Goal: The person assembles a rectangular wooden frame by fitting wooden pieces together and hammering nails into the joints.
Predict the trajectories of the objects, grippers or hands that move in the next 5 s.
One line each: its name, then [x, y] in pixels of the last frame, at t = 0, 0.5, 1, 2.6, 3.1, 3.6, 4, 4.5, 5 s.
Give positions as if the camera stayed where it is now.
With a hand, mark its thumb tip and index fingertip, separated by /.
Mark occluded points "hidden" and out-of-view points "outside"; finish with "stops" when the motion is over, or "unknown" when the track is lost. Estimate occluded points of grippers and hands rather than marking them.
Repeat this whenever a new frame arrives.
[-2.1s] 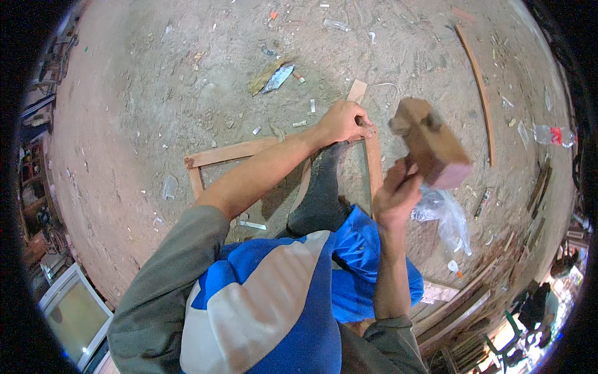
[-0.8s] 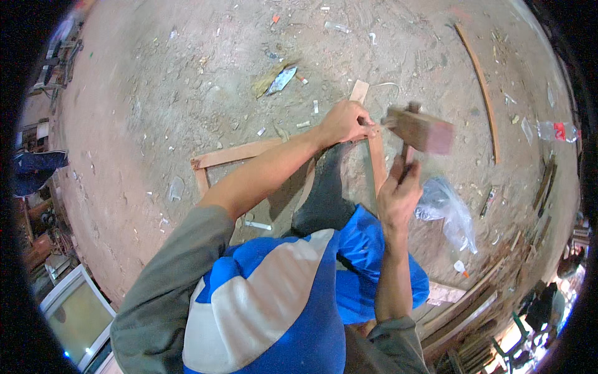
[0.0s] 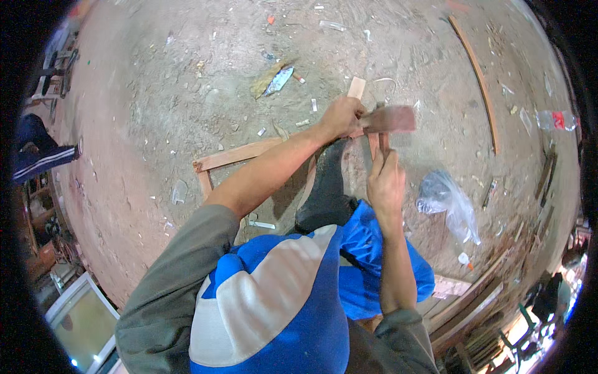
wooden mallet: [387, 124] [415, 131] [414, 145] [384, 145] [378, 198] [381, 188] [362, 181] [354, 169] [357, 171]
three-sided wooden frame: [276, 145] [275, 145] [278, 142] [274, 143] [278, 141] [282, 139] [298, 139] [292, 136] [303, 135]
left hand: [373, 131]/[363, 120] [374, 129]/[368, 121] [357, 127]/[364, 124] [354, 124]/[370, 122] [365, 128]/[372, 121] [366, 127]/[366, 122] [356, 122]/[359, 117] [352, 114]/[355, 112] [356, 118]/[368, 114]
right hand: [383, 154]/[387, 150] [397, 156]/[398, 161] [389, 164]/[395, 160] [380, 164]/[383, 163] [369, 217]/[376, 209] [368, 207]/[373, 205] [358, 202]/[368, 200] [348, 195]/[356, 197] [351, 197]/[358, 200]

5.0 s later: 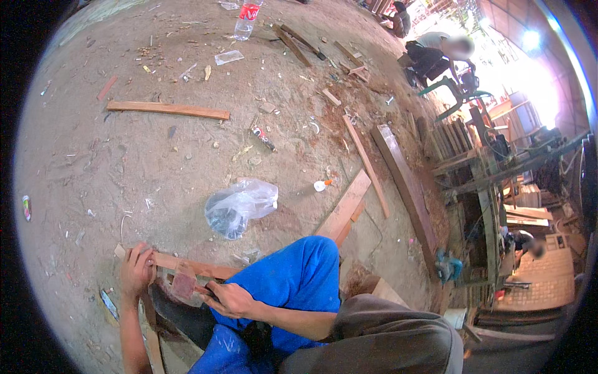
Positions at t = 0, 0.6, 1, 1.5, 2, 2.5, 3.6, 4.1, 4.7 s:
wooden mallet: [185, 284] [186, 288] [188, 285] [184, 281] [183, 280] [168, 267] [176, 252] [158, 254] [165, 259]
three-sided wooden frame: [149, 311] [148, 313] [149, 311] [150, 313] [150, 322] [153, 322] [151, 323] [159, 332] [156, 331]
left hand: [147, 261]/[145, 251] [148, 263]/[148, 253] [150, 263]/[150, 252] [147, 266]/[144, 259] [152, 282]/[148, 265] [146, 289]/[140, 276] [157, 274]/[154, 258] stops
right hand: [205, 298]/[212, 290] [204, 299]/[210, 291] [205, 298]/[211, 290] [202, 295]/[208, 287] [202, 294]/[209, 286] [193, 285]/[192, 273] [192, 275]/[193, 262] [173, 269]/[181, 265] [178, 275]/[183, 270]

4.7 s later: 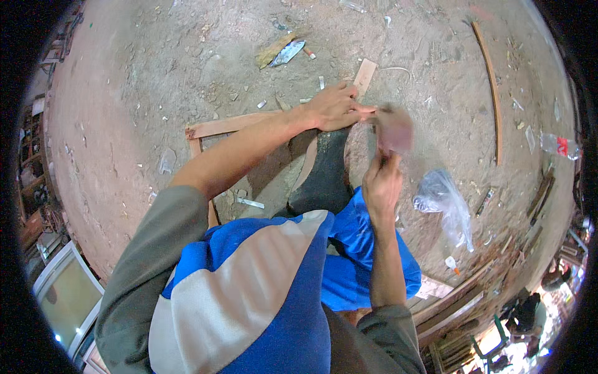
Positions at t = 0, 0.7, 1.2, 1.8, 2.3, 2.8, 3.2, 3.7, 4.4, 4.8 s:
wooden mallet: [392, 132] [405, 135] [411, 120] [405, 106] [395, 115] [416, 142] [421, 197] [424, 199] [434, 224] [425, 234]
three-sided wooden frame: [278, 116] [281, 117] [277, 116] [277, 118] [280, 117] [280, 117] [282, 108] [290, 84] [284, 25] hidden
left hand: [368, 119]/[376, 111] [328, 111]/[334, 100] [328, 114]/[331, 103] [331, 111]/[332, 100] [331, 115]/[333, 104] [349, 108]/[348, 102] [363, 114]/[361, 92] [382, 102]/[388, 94] [370, 7]/[368, 7] unknown
right hand: [380, 151]/[384, 155] [384, 150]/[388, 149] [391, 143]/[392, 141] [390, 131]/[390, 138] [380, 138]/[381, 147] [395, 163]/[391, 173] [399, 205]/[383, 214] [401, 208]/[386, 219] [413, 234]/[396, 241] [394, 231]/[384, 237]

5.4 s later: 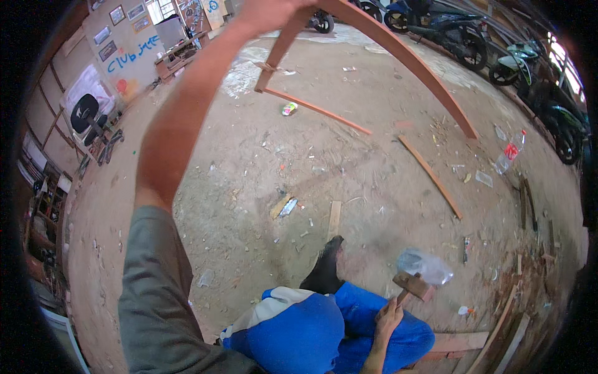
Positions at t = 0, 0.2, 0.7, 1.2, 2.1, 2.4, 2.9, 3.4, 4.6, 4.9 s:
three-sided wooden frame: [278, 49] [292, 104] [306, 214] [320, 213] [325, 216] [327, 218] [327, 218] [324, 214] [294, 161] [293, 166]
left hand: outside [322, 58]/[317, 50] [322, 264]/[324, 264] [340, 269]/[343, 266] [344, 272]/[349, 266] [345, 272]/[349, 266] [344, 272]/[345, 264] [345, 272]/[355, 263] [293, 123]/[296, 119] [290, 125]/[294, 122]

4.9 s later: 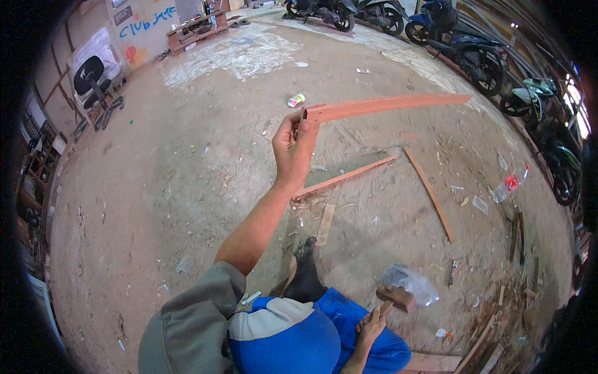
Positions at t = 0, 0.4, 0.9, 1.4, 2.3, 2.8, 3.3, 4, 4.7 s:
wooden mallet: [393, 299] [395, 299] [394, 300] [403, 305] [388, 306] [394, 324] [393, 321] stops
three-sided wooden frame: [303, 164] [318, 179] [325, 210] [331, 237] [335, 228] [349, 216] [327, 155] [327, 150] [351, 207]
left hand: [308, 119]/[312, 117] [339, 172]/[337, 159] [367, 249]/[369, 220] [365, 303]/[373, 286] [358, 294]/[367, 285] [390, 264]/[401, 246] [337, 98]/[346, 104] [327, 90]/[342, 98] [384, 233]/[389, 211]
right hand: [378, 308]/[373, 315] [380, 308]/[375, 317] [379, 308]/[375, 316] [385, 312]/[376, 319] [376, 318]/[367, 321] [386, 335]/[377, 333] [386, 332]/[375, 332] stops

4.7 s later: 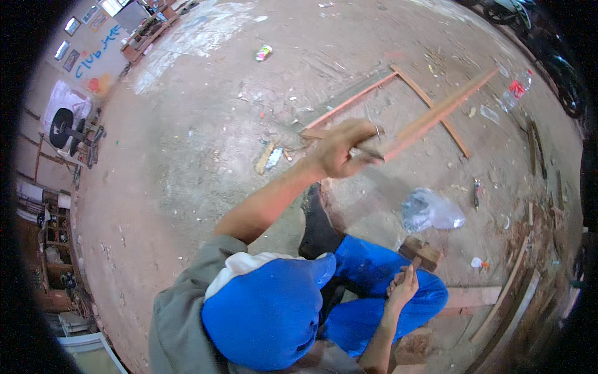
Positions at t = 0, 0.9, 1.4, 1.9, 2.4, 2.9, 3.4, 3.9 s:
wooden mallet: [420, 255] [433, 248] [445, 260] [404, 236] [396, 227] [418, 236] [409, 230] [406, 229]
three-sided wooden frame: [332, 139] [337, 174] [341, 175] [336, 163] stops
left hand: [380, 160]/[378, 133] [370, 236]/[385, 227] [376, 240]/[389, 231] [368, 218]/[384, 211] [372, 219]/[387, 210] [373, 217]/[387, 209] [371, 215]/[384, 207] [370, 216]/[381, 207]
right hand: [414, 266]/[403, 270] [421, 278]/[415, 279] [407, 276]/[408, 278] [389, 260]/[393, 265] [389, 251]/[394, 251] [394, 254]/[397, 255] [392, 250]/[396, 251] [388, 248]/[392, 251]

